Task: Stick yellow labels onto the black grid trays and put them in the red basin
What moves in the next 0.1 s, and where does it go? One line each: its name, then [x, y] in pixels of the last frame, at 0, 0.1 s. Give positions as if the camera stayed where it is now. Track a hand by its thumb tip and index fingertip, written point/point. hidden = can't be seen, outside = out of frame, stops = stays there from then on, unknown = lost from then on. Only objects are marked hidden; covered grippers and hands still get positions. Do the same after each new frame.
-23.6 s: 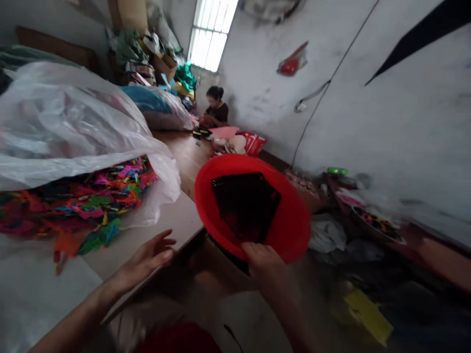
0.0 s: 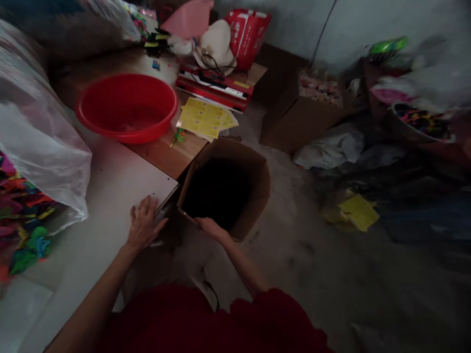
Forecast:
right hand: [198, 231]/[192, 224] [204, 238]/[195, 232]

